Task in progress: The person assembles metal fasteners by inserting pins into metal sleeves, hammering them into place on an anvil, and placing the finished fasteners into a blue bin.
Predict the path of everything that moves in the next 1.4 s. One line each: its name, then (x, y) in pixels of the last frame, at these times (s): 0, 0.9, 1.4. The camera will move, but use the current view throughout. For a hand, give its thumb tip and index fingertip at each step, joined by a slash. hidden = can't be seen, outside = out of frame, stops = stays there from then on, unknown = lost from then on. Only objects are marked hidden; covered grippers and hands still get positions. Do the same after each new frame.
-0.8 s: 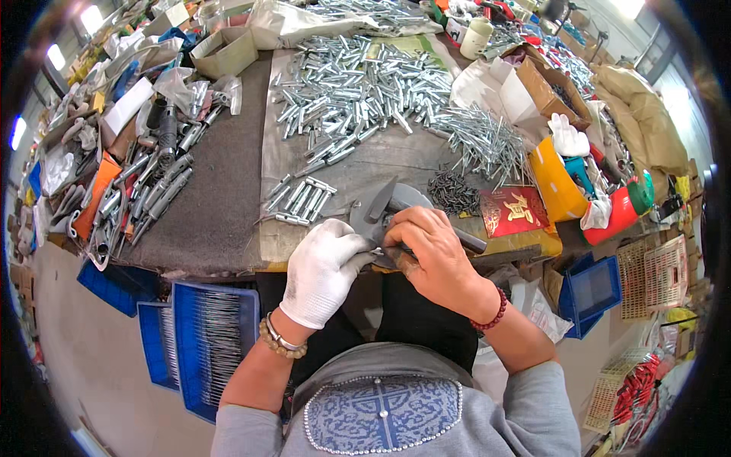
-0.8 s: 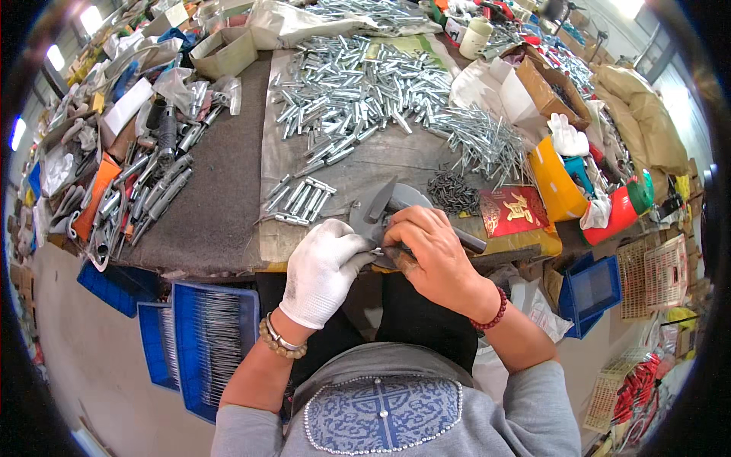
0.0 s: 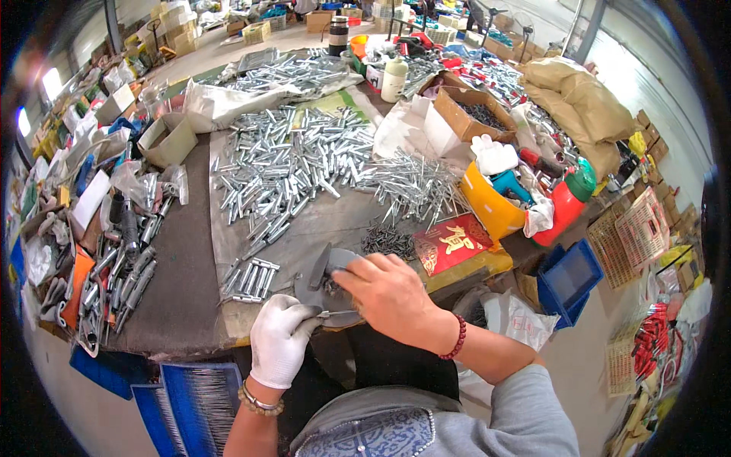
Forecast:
small steel hammer: (328, 271) (347, 290) (334, 282)
right hand: (356, 302)/(339, 283) (386, 308)/(358, 286) (371, 303)/(343, 279)

